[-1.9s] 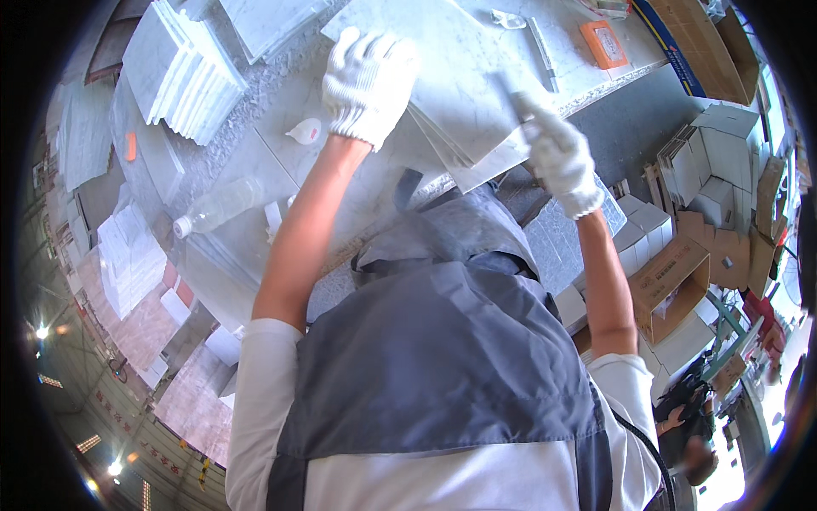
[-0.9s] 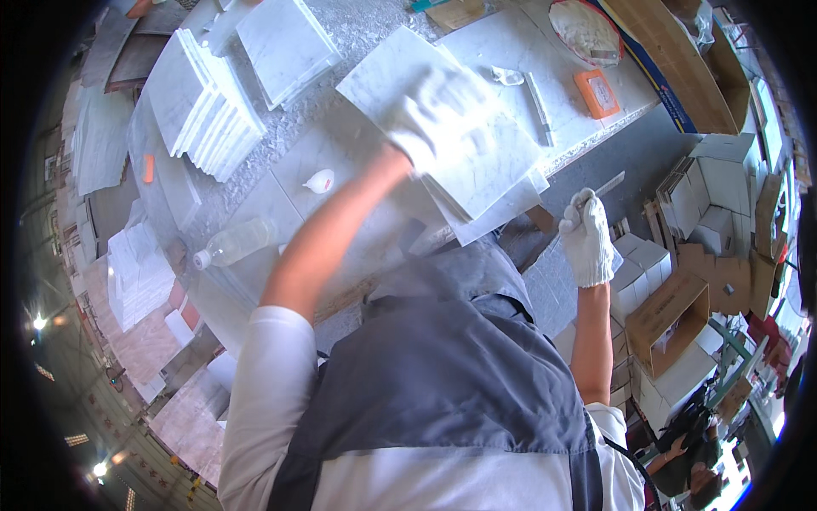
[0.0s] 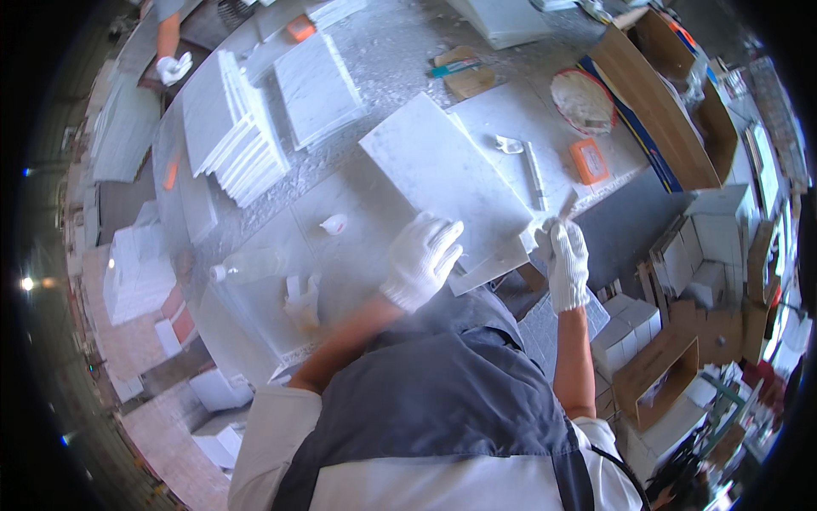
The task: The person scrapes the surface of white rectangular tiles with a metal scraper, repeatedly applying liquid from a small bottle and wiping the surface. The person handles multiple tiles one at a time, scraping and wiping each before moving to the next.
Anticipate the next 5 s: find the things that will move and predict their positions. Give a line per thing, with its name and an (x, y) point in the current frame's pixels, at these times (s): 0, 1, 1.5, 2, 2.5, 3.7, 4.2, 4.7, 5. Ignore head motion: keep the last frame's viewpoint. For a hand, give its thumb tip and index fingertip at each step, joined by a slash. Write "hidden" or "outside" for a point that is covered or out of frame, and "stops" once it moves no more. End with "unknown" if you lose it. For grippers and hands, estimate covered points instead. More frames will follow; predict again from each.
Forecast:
metal scraper blade: (567, 207) (569, 113) (568, 112) (457, 111) (436, 109) (449, 160) (482, 193) (524, 241) (540, 252)
small white squeeze bottle: (334, 225) (334, 225) (334, 225) (334, 225) (334, 225) (324, 210) (392, 143) (466, 159) (469, 159)
left hand: (461, 246)/(460, 228) (460, 259)/(462, 241) (459, 257)/(461, 240) (460, 258)/(463, 239) (457, 258)/(464, 237) (340, 209)/(335, 202) (414, 154)/(401, 134) (477, 170)/(475, 164) (479, 173)/(476, 168)
right hand: (558, 225)/(552, 223) (574, 121)/(574, 114) (573, 121)/(573, 115) (471, 121)/(471, 114) (448, 121)/(451, 104) (460, 181)/(456, 178) (481, 215)/(475, 213) (517, 264)/(509, 252) (533, 270)/(523, 269)

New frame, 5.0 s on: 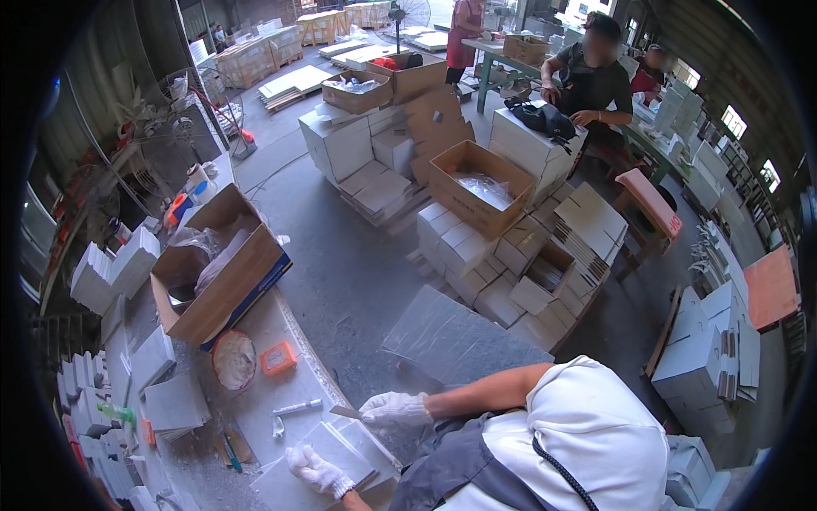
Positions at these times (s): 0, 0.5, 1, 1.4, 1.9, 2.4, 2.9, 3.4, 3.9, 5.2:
metal scraper blade: (347, 413) (363, 416) (366, 434) (368, 433) (370, 433) (370, 435) (372, 437) (375, 435) (376, 439) (377, 454)
right hand: (362, 417)/(366, 422) (377, 421)/(380, 427) (384, 444)/(397, 448) (388, 446)/(389, 447) (389, 443)/(400, 451) (385, 439)/(399, 450) (387, 446)/(402, 455) (390, 440)/(401, 448) (399, 451)/(405, 451) (393, 458)/(404, 460)

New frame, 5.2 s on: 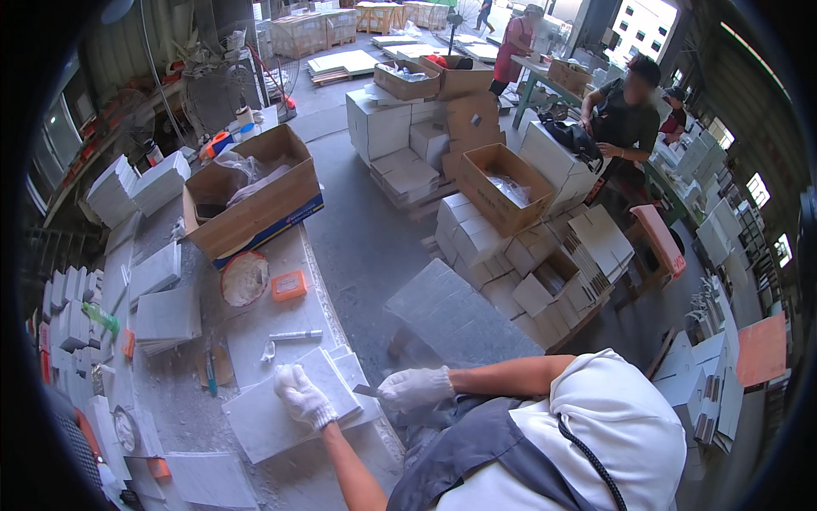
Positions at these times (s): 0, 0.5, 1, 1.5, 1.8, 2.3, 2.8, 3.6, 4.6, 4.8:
metal scraper blade: (368, 391) (323, 348) (244, 375) (230, 410) (233, 416) (211, 390) (263, 397) (272, 413) stops
small white squeeze bottle: (286, 377) (292, 381) (299, 385) (304, 382) (304, 382) (300, 384) hidden hidden hidden hidden
left hand: (295, 370)/(287, 371) (300, 375)/(289, 375) (296, 374)/(279, 379) (307, 375)/(292, 372) (307, 374)/(290, 372) (301, 375)/(285, 380) (247, 436)/(234, 442) (246, 443)/(233, 446) stops
right hand: (383, 397)/(393, 403) (340, 356)/(331, 355) (255, 365)/(251, 363) (234, 398)/(234, 397) (235, 405)/(235, 403) (219, 381)/(218, 383) (278, 386)/(268, 384) (287, 401)/(275, 399) stops

